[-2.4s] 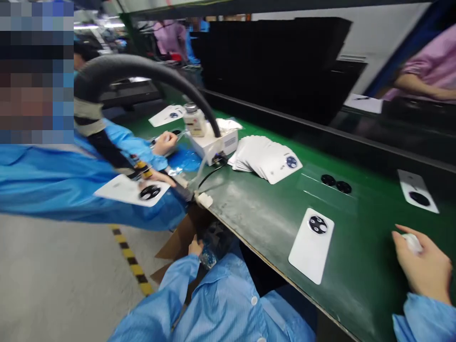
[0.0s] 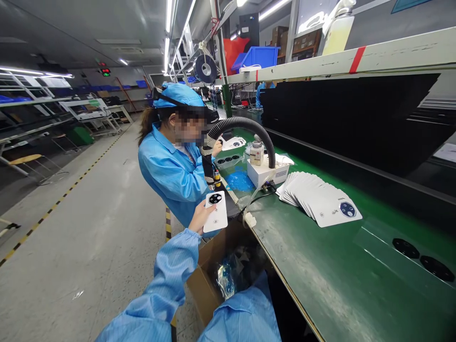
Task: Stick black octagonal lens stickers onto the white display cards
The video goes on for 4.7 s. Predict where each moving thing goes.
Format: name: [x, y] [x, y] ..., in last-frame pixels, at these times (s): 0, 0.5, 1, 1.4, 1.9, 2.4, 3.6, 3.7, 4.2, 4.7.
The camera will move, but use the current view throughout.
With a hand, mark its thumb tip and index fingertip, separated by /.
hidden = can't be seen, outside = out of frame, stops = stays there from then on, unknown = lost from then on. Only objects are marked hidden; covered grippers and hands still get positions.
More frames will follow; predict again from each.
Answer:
white phone-shaped display card: [215, 212] [293, 268] outside outside outside outside outside outside [454, 332] [452, 341]
left hand: [215, 200]/[217, 200] [321, 243]/[309, 218] outside outside unknown

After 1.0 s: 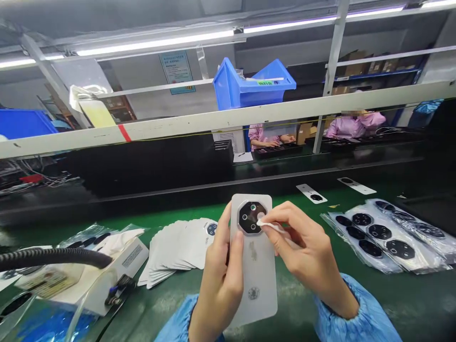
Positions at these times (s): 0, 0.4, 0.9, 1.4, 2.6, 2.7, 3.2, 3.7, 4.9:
white phone-shaped display card: [253, 258] [263, 271] [268, 272] [268, 284] [264, 276] [263, 277] [258, 273] [260, 281] [257, 282]
small white wiping cloth: [276, 231] [271, 241] [274, 247] [287, 243] [271, 257] [272, 257] [279, 248] [288, 247] [285, 246]
left hand: [242, 230]/[233, 202] [249, 247]/[242, 212] [251, 258]/[246, 217] [245, 248]/[236, 216] [241, 256]/[229, 221] [240, 255]/[230, 221] [237, 241]/[223, 217] [235, 236]/[228, 216] [232, 235]/[225, 215]
right hand: [267, 227]/[264, 227] [265, 238]/[256, 230] [270, 243]/[260, 241] [272, 235]/[268, 235] [263, 249]/[258, 248] [262, 248]/[257, 247] [267, 240]/[262, 239] [273, 243]/[270, 242] [279, 246]/[270, 245]

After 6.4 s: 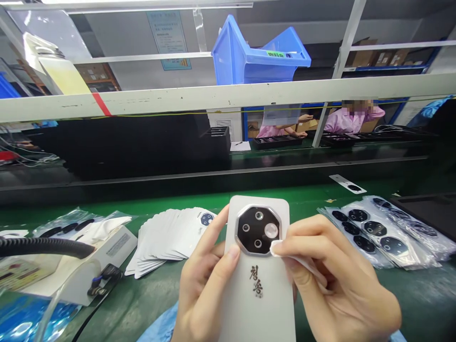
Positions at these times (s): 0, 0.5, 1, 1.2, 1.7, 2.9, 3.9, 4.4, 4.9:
white phone-shaped display card: [257, 279] [257, 283] [258, 286] [259, 288] [264, 285] hidden [267, 299] hidden hidden
small white wiping cloth: [299, 260] [302, 265] [306, 268] [307, 269] [270, 243] [323, 272] [326, 273] [326, 273] [327, 269]
left hand: [243, 241]/[230, 205] [245, 244]/[231, 208] [245, 245]/[229, 208] [243, 247]/[228, 212] [256, 259]/[241, 217] unknown
right hand: [292, 254]/[276, 257] [293, 257]/[279, 260] [296, 258]/[281, 261] [297, 256]/[282, 257] [281, 262]/[259, 246] [311, 254]/[305, 261] [311, 252]/[306, 259] [314, 253]/[307, 262] [316, 242]/[312, 249]

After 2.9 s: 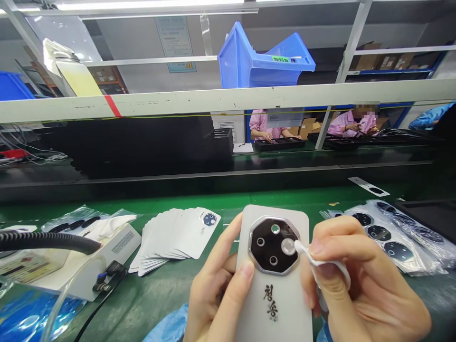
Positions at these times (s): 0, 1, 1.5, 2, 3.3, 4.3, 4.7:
white phone-shaped display card: hidden [272, 296] hidden hidden [260, 294] stops
small white wiping cloth: [328, 271] [330, 272] [331, 272] [331, 268] [261, 218] [261, 220] [271, 212]
black octagonal lens sticker: hidden hidden hidden hidden [243, 215] [232, 215] [223, 220]
right hand: [316, 254]/[311, 259] [316, 252]/[311, 257] [319, 253]/[312, 260] [320, 242]/[317, 248] [255, 223]/[255, 215] [255, 222]/[256, 214] [262, 211]/[263, 208]

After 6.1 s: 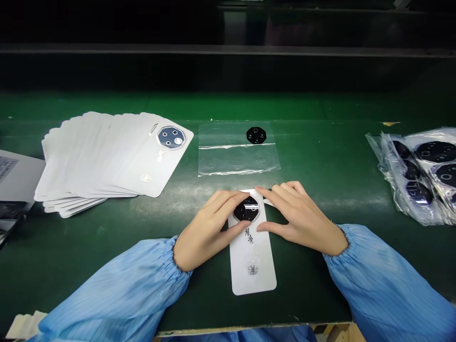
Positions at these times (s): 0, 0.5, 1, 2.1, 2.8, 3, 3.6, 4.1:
small white wiping cloth: [268, 201] [268, 202] [268, 202] [279, 198] hidden hidden hidden hidden
right hand: [256, 227]/[255, 190] [257, 227]/[255, 190] [256, 227]/[255, 191] [265, 200]/[265, 191] unknown

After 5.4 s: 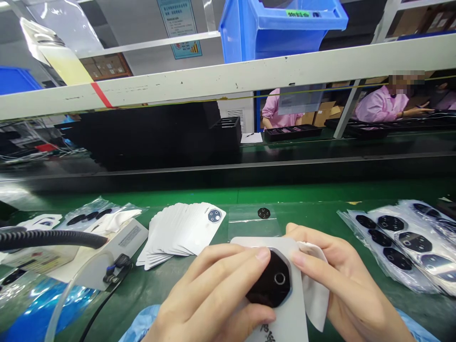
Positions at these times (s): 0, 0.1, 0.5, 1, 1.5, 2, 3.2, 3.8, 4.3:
white phone-shaped display card: [274, 317] [274, 317] [273, 318] [273, 316] [273, 316] [271, 306] [265, 300] [250, 290] [250, 289]
small white wiping cloth: [315, 285] [315, 285] [314, 284] [315, 284] [315, 283] [308, 270] [288, 254] [268, 268] [268, 263]
black octagonal lens sticker: [268, 277] [268, 277] [267, 277] [268, 274] [268, 274] [264, 264] [229, 207] [233, 242] [237, 246]
left hand: [265, 309]/[268, 254] [266, 309]/[267, 253] [263, 307]/[264, 252] [263, 300]/[266, 250] [267, 304]/[264, 244] [264, 290]/[262, 236] [218, 205]/[234, 196] [225, 236]/[238, 237] [230, 241]/[240, 239]
right hand: [293, 243]/[296, 274] [293, 244]/[295, 275] [291, 242]/[293, 271] [294, 242]/[295, 275] [294, 242]/[296, 271] [286, 236]/[286, 261] [263, 226]/[263, 239] [258, 244]/[255, 252] [253, 252]/[260, 259]

